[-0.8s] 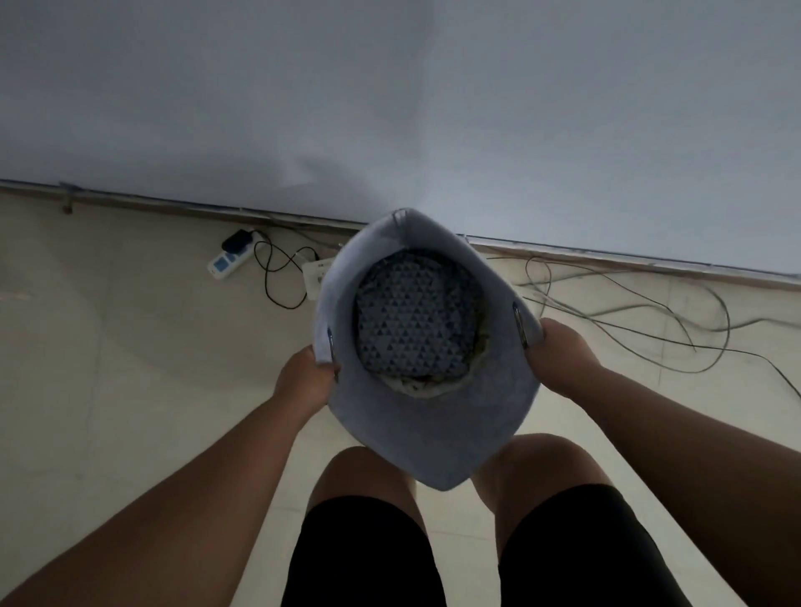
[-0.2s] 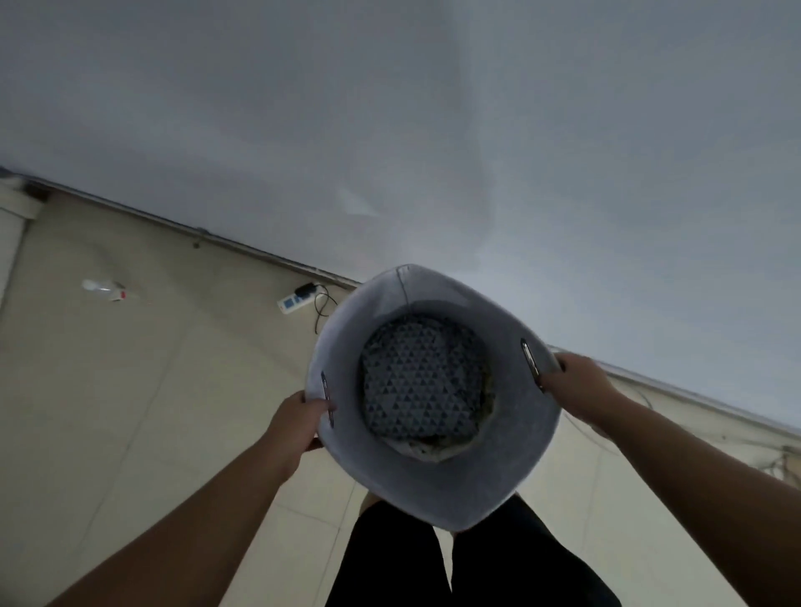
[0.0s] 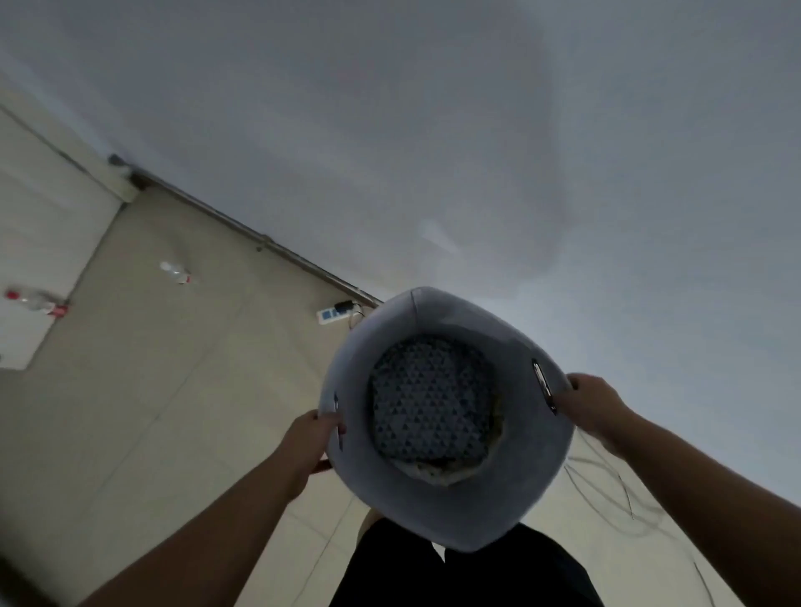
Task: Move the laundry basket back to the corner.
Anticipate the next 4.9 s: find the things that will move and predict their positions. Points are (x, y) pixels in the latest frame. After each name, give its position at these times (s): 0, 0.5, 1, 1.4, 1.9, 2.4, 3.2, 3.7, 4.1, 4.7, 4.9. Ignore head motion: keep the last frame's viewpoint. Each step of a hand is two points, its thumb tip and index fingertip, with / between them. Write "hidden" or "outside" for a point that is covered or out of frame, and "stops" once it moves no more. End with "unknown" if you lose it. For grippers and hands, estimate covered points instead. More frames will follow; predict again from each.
gray fabric laundry basket with clothes: (444, 417) (408, 486) outside outside outside outside hidden hidden hidden hidden hidden
left hand: (341, 418)/(344, 431) (302, 590)/(318, 585) outside outside outside outside unknown
right hand: (559, 404)/(558, 411) (480, 379)/(486, 384) outside/(370, 606) outside outside outside unknown

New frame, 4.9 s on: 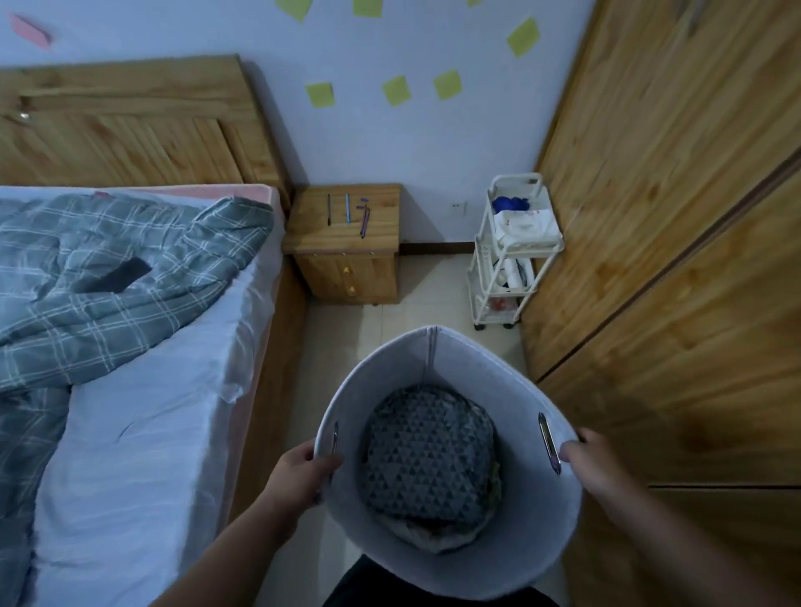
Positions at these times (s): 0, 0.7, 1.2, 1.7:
gray fabric laundry basket with clothes: (443, 459) (486, 320) (506, 303) (507, 319)
left hand: (340, 463)/(342, 459) (413, 268)/(412, 283) (449, 271)/(457, 269) (468, 290)/(472, 293)
right hand: (563, 461)/(555, 453) (582, 361)/(580, 357) (576, 345)/(572, 346) (548, 359)/(548, 355)

